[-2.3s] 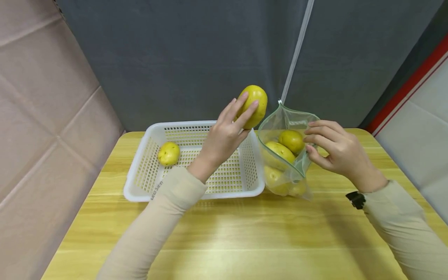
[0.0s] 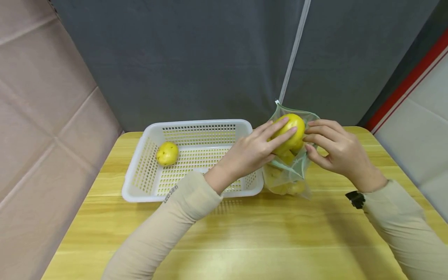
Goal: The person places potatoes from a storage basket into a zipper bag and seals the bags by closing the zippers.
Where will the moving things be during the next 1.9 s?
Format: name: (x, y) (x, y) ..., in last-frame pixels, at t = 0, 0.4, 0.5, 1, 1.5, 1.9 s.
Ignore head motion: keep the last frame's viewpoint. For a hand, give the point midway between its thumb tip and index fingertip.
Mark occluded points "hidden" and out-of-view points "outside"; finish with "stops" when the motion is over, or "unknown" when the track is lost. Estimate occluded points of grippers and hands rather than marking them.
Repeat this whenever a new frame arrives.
left hand: (286, 143) (284, 145) (282, 143) (274, 138) (253, 123) (232, 116)

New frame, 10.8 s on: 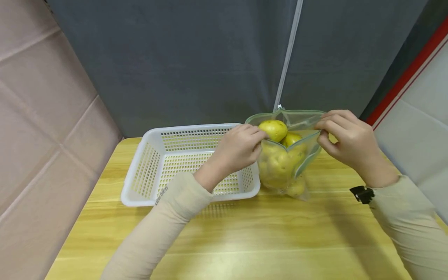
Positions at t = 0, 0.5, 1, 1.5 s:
left hand: (265, 140) (292, 156) (295, 164) unknown
right hand: (323, 127) (319, 124) (307, 116) unknown

